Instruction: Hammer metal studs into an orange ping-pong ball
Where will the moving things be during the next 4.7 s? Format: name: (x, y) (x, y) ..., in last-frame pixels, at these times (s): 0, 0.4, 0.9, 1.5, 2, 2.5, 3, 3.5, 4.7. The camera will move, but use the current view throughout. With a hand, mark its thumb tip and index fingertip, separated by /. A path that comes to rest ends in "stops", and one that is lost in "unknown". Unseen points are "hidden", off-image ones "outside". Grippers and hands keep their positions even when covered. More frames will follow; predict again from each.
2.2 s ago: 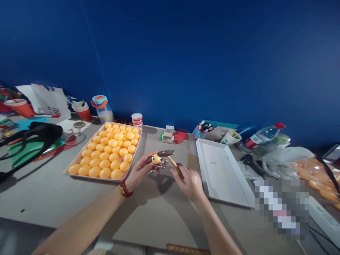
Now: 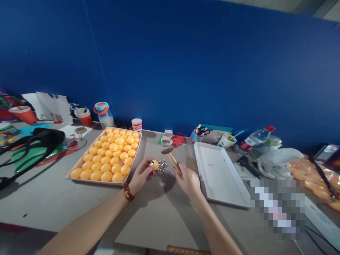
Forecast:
wooden-handled hammer: (174, 161) (171, 159) (166, 153) (168, 154) (179, 167) (182, 166) (179, 166) stops
studded orange ping-pong ball: (154, 165) (155, 166) (157, 167) (157, 167) (164, 166) (168, 165) (166, 163) stops
left hand: (155, 165)/(156, 161) (155, 166)/(156, 162) (156, 169)/(158, 163) (157, 170)/(160, 161) (165, 171)/(166, 163) (168, 169)/(170, 159) (167, 169)/(169, 159) stops
right hand: (176, 169)/(177, 169) (174, 166)/(173, 165) (167, 160)/(167, 159) (167, 162)/(167, 162) (172, 167)/(172, 167) (175, 166)/(175, 167) (173, 166)/(173, 166) stops

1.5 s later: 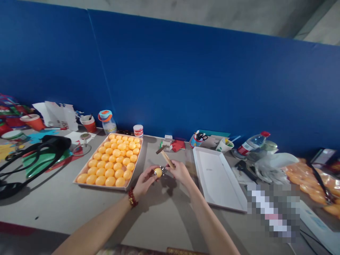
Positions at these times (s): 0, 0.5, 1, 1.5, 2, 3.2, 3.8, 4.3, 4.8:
wooden-handled hammer: (167, 159) (178, 173) (180, 172) (178, 172) (177, 173) (176, 172) (177, 167) (173, 168) (171, 170)
studded orange ping-pong ball: (158, 172) (164, 172) (168, 170) (166, 169) (165, 171) (165, 170) (159, 164) (154, 162) (153, 162)
left hand: (158, 175)/(160, 167) (165, 176)/(166, 169) (168, 174)/(170, 165) (167, 174)/(168, 164) (165, 175)/(167, 165) (165, 174)/(167, 166) (160, 167)/(160, 159) (155, 163)/(155, 155) (155, 163)/(155, 155)
right hand: (167, 168)/(167, 168) (171, 173)/(171, 172) (174, 172)/(174, 172) (172, 171)/(173, 172) (171, 172)/(172, 173) (170, 171)/(171, 172) (174, 169)/(173, 173) (173, 174)/(173, 177) (172, 175)/(172, 178)

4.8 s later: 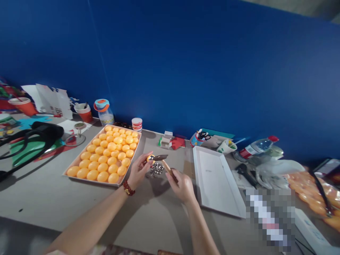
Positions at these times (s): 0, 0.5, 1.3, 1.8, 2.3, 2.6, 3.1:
wooden-handled hammer: (168, 169) (171, 169) (167, 170) (170, 166) (158, 168) stops
studded orange ping-pong ball: (150, 159) (152, 160) (151, 159) (150, 162) (149, 164) (150, 164) (152, 166)
left hand: (152, 161)/(153, 152) (152, 162)/(153, 152) (152, 162)/(152, 153) (153, 163)/(153, 157) (152, 164)/(153, 160) (153, 164)/(154, 161) (154, 166)/(156, 163)
right hand: (169, 175)/(169, 178) (170, 174)/(170, 178) (169, 175)/(168, 175) (171, 171)/(172, 170) (162, 177)/(162, 172) stops

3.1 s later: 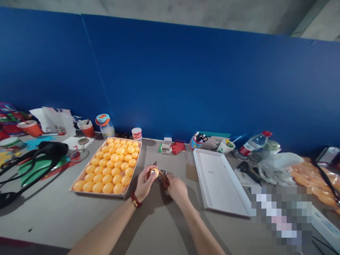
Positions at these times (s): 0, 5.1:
wooden-handled hammer: (162, 176) (165, 183)

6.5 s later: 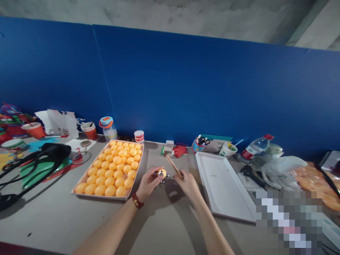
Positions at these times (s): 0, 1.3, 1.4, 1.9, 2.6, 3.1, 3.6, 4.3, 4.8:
wooden-handled hammer: (175, 167) (180, 176) (180, 176) (180, 175) (176, 170) (180, 177) stops
studded orange ping-pong ball: (162, 174) (166, 178) (166, 178) (164, 176) (164, 176) (167, 179) stops
left hand: (162, 177)/(163, 168) (166, 181)/(167, 173) (166, 182)/(166, 173) (165, 179)/(166, 171) (164, 179)/(165, 171) (167, 183)/(167, 174) stops

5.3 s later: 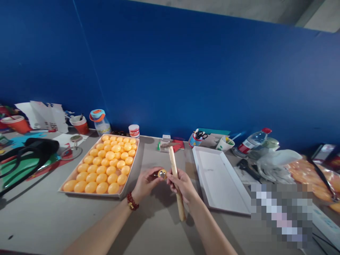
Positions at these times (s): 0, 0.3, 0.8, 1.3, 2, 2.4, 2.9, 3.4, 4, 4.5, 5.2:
wooden-handled hammer: (175, 172) (175, 172) (175, 172) (174, 172) (173, 164) (171, 167) (170, 168) (173, 166) (171, 167) (171, 165) (163, 168)
studded orange ping-pong ball: (162, 174) (162, 174) (162, 174) (162, 174) (152, 164) (151, 163) (152, 165) (152, 164) (152, 164) (153, 164) (157, 169)
left hand: (162, 178)/(163, 170) (162, 179)/(163, 170) (162, 178)/(163, 170) (162, 178)/(161, 169) (152, 165)/(152, 158) (150, 163)/(151, 157) (150, 163)/(152, 158) (150, 163)/(152, 158) (151, 164)/(152, 157) (152, 165)/(153, 160) (160, 174)/(158, 162)
right hand: (167, 173)/(169, 174) (167, 173)/(169, 174) (167, 173)/(169, 174) (167, 173)/(169, 174) (175, 173)/(179, 179) (175, 176)/(179, 181) (175, 177)/(179, 182) (175, 176)/(179, 181) (176, 176)/(179, 181) (173, 174)/(172, 174) (166, 175)/(166, 176)

